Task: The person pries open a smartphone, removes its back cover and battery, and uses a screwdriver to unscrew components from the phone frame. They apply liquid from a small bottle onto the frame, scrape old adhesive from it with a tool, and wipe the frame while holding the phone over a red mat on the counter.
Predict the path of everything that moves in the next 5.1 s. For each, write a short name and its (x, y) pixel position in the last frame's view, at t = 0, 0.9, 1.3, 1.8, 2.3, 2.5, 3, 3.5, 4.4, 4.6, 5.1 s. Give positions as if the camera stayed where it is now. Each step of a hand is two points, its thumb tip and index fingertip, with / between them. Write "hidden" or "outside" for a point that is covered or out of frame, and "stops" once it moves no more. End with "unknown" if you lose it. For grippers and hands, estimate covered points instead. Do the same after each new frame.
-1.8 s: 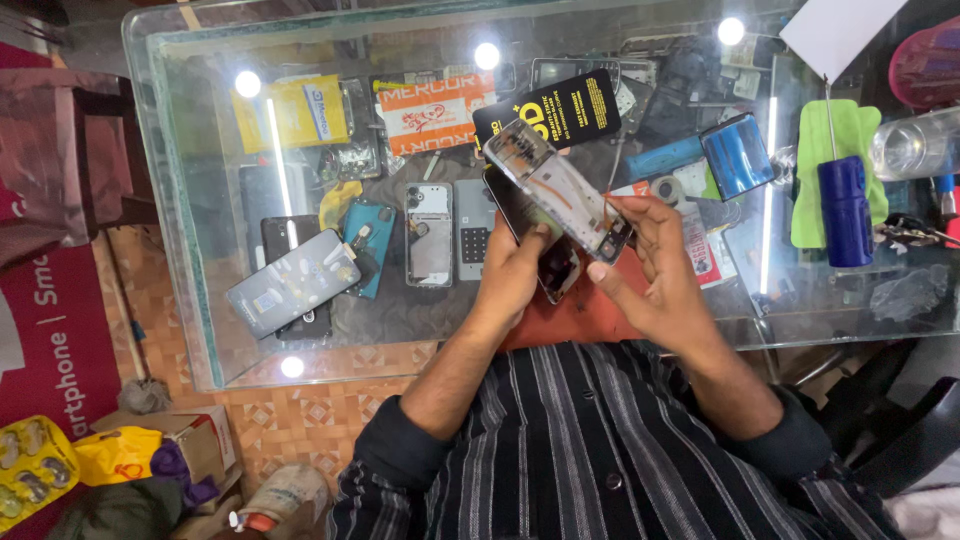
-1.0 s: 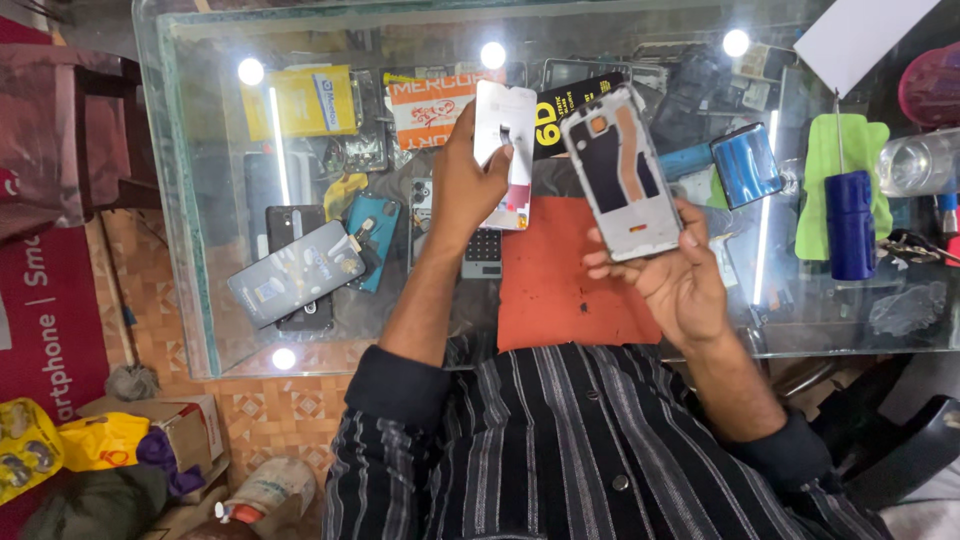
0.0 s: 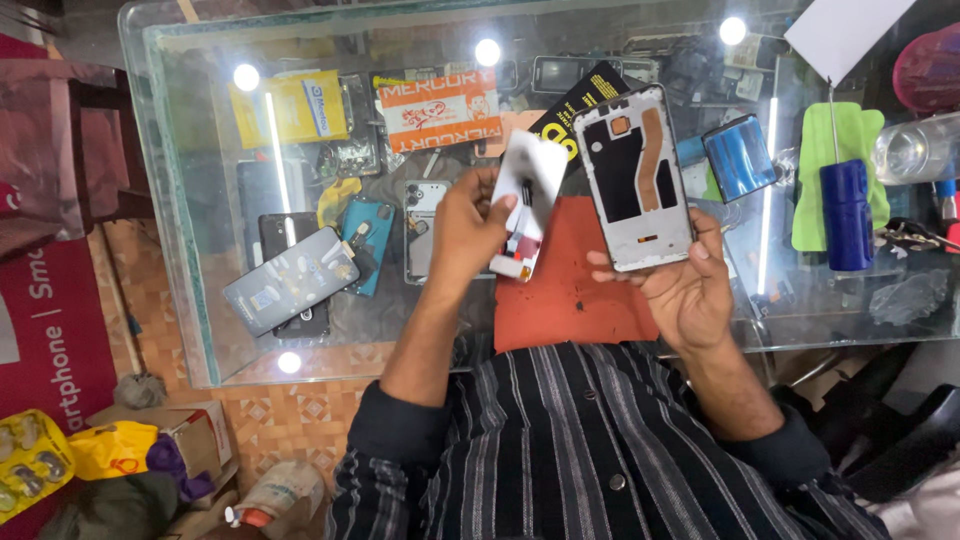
silver phone frame with black and copper patches: (634, 179) (568, 244) (568, 264) (550, 261) (539, 257) (535, 257) (543, 266) (544, 273) (557, 281) (560, 284) (573, 293)
blue electric glue-removal tool: (846, 214) (846, 214) (844, 205) (876, 227) (650, 326) (642, 329) (636, 325) (636, 325) (632, 320) (632, 318) (639, 311)
left hand: (516, 194)/(509, 172) (574, 209)/(573, 176) (564, 217)/(559, 177) (514, 217)/(546, 166) (457, 216)/(545, 174) (457, 220)/(543, 175) (465, 228)/(557, 186) (467, 230)/(558, 191) (496, 242)/(567, 204) (499, 243)/(572, 205) (521, 256)/(589, 220)
right hand: (697, 244)/(678, 208) (763, 237)/(767, 222) (823, 236)/(869, 216) (830, 249)/(897, 237) (656, 339)/(645, 293) (631, 346)/(637, 307) (621, 335)/(635, 293) (620, 335)/(632, 296) (619, 331)/(628, 294) (619, 328)/(628, 293) (623, 321)/(628, 287)

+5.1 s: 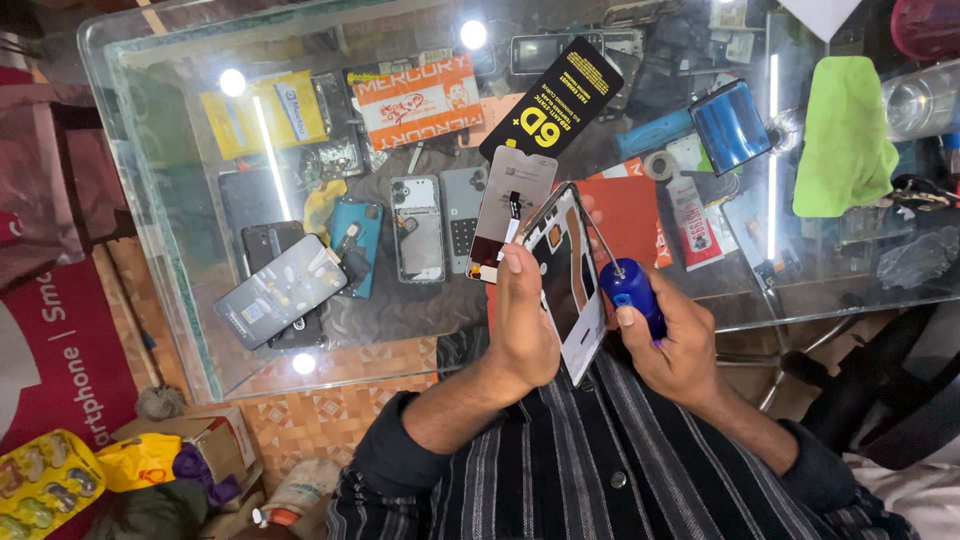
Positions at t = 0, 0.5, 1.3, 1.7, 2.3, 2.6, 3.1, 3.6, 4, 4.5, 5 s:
silver phone frame with black and copper patches: (566, 282) (559, 281) (559, 286) (557, 286) (537, 308) (537, 316) (539, 318) (541, 319) (543, 321) (550, 322) (556, 326)
blue electric glue-removal tool: (633, 295) (643, 292) (634, 296) (637, 289) (710, 270) (721, 272) (719, 271) (711, 274) (707, 275) (699, 276) (692, 277)
left hand: (508, 248)/(577, 205) (487, 256)/(566, 196) (491, 249)/(568, 210) (497, 237)/(574, 221) (486, 201)/(586, 198) (496, 203)/(600, 214) (501, 204)/(603, 207) (505, 206)/(607, 215) (506, 211)/(607, 218) (519, 215)/(618, 223) (530, 219)/(624, 228)
right hand: (622, 304)/(625, 269) (632, 301)/(641, 262) (620, 306)/(638, 262) (625, 299)/(642, 253) (690, 283)/(716, 226) (698, 288)/(738, 231) (694, 284)/(732, 230) (685, 290)/(724, 234) (683, 291)/(722, 233) (679, 291)/(712, 233) (671, 292)/(706, 232)

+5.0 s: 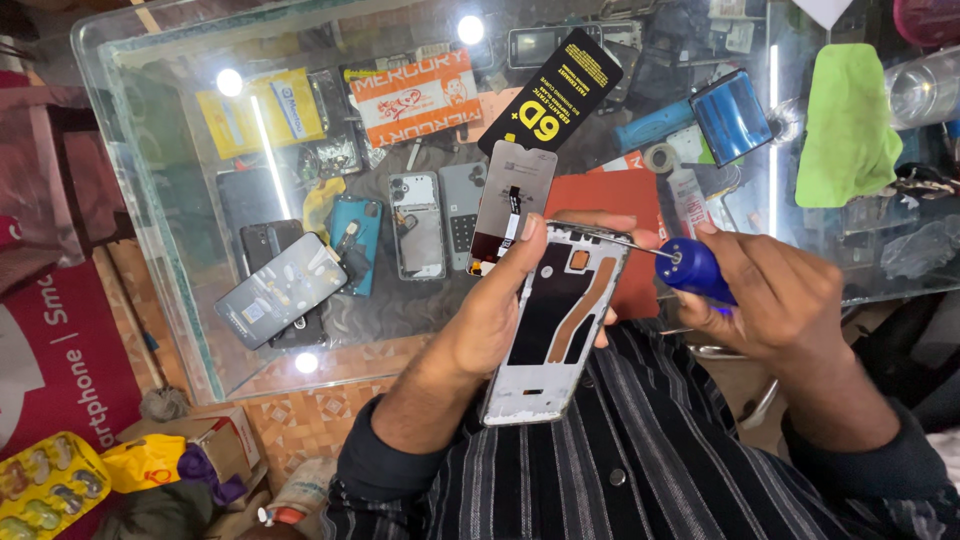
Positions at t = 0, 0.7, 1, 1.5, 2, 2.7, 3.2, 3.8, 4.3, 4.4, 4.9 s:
silver phone frame with black and copper patches: (558, 321) (536, 330) (506, 328) (532, 337) (553, 350) (552, 354) (563, 349) (562, 247) (454, 239) (423, 246) (427, 306)
blue electric glue-removal tool: (694, 270) (698, 267) (680, 265) (719, 273) (747, 286) (733, 276) (768, 259) (719, 237) (635, 265) (641, 286) (627, 339)
left hand: (530, 214)/(625, 222) (538, 234)/(599, 264) (526, 232)/(580, 269) (554, 231)/(619, 293) (539, 217)/(643, 267) (556, 229)/(647, 281) (556, 219)/(648, 259) (396, 245)/(542, 189) (543, 239)/(505, 186) (521, 246)/(473, 189) (526, 284)/(487, 218)
right hand: (673, 286)/(708, 225) (679, 288)/(710, 223) (676, 280)/(696, 229) (707, 292)/(735, 238) (728, 301)/(760, 238) (719, 295)/(745, 237) (731, 298)/(743, 236) (673, 246)/(693, 194) (644, 271)/(621, 227) (637, 291)/(626, 249) (613, 358)/(625, 311)

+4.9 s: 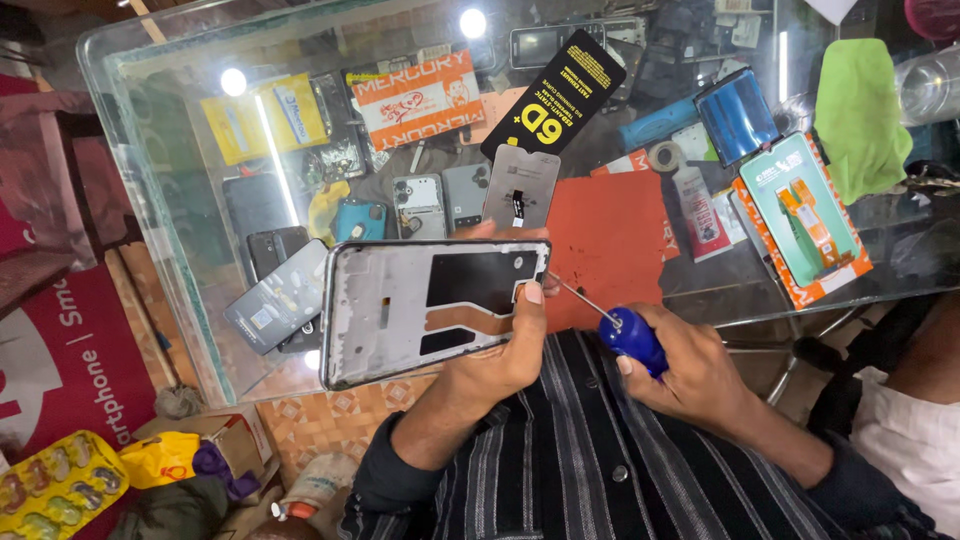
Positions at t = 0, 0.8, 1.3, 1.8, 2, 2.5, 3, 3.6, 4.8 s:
silver phone frame with black and copper patches: (432, 310) (479, 348) (503, 357) (502, 359) (497, 361) (466, 325) (433, 288) (443, 271) (465, 268)
blue electric glue-removal tool: (633, 339) (630, 332) (628, 334) (628, 331) (631, 330) (651, 325) (647, 340) stops
left hand: (531, 287)/(491, 222) (539, 282)/(488, 225) (591, 293)/(519, 283) (589, 301)/(524, 273) (583, 304)/(521, 279) (553, 312)/(516, 252) (513, 289)/(496, 237) (515, 298)/(511, 241) (536, 295)/(532, 241)
right hand: (619, 358)/(630, 311) (618, 350)/(628, 302) (613, 355)/(624, 304) (611, 347)/(629, 300) (615, 346)/(636, 297) (633, 340)/(653, 291) (632, 354)/(649, 308) stops

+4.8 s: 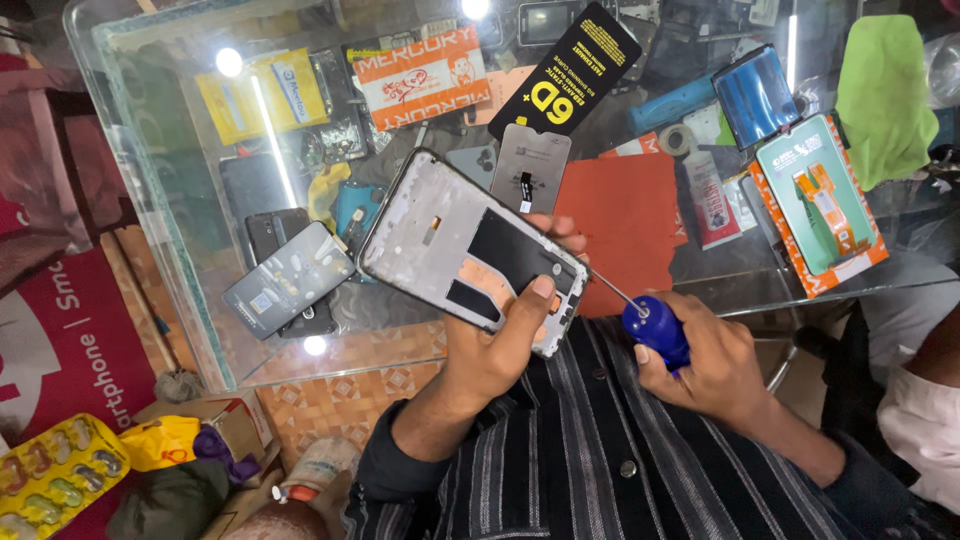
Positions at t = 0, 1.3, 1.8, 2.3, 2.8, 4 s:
silver phone frame with black and copper patches: (471, 252) (531, 261) (544, 256) (549, 260) (563, 273) (538, 249)
blue electric glue-removal tool: (657, 330) (648, 321) (649, 317) (649, 311) (657, 289) (646, 269)
left hand: (544, 281)/(540, 225) (580, 304)/(588, 262) (587, 310)/(585, 295) (585, 316)/(599, 290) (591, 329)/(610, 291) (549, 245)/(512, 160)
right hand: (637, 342)/(655, 296) (628, 336)/(650, 292) (627, 330)/(646, 288) (626, 325)/(647, 279) (633, 304)/(647, 260) (628, 282)/(649, 229)

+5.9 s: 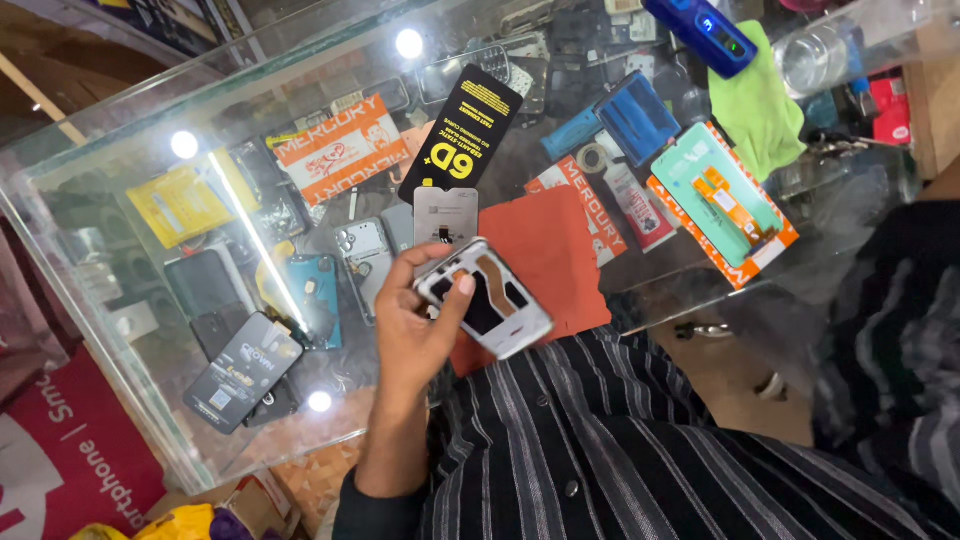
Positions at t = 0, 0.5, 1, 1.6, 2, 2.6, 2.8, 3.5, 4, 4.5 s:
silver phone frame with black and copper patches: (485, 299) (506, 287) (521, 274) (519, 269) (521, 268) (519, 266) (509, 243) (509, 240) (500, 228) (498, 223)
small white bottle with red nozzle: hidden hidden hidden (591, 239) (588, 232) (603, 251) (619, 264) (615, 266) (622, 294) (606, 318)
left hand: (467, 281)/(446, 249) (504, 266)/(485, 240) (513, 239)/(499, 215) (510, 228)/(503, 206) (512, 227)/(505, 206) (510, 219)/(502, 198) (499, 204)/(489, 175) (507, 214)/(492, 177) (492, 206)/(472, 171) (492, 207)/(468, 175)

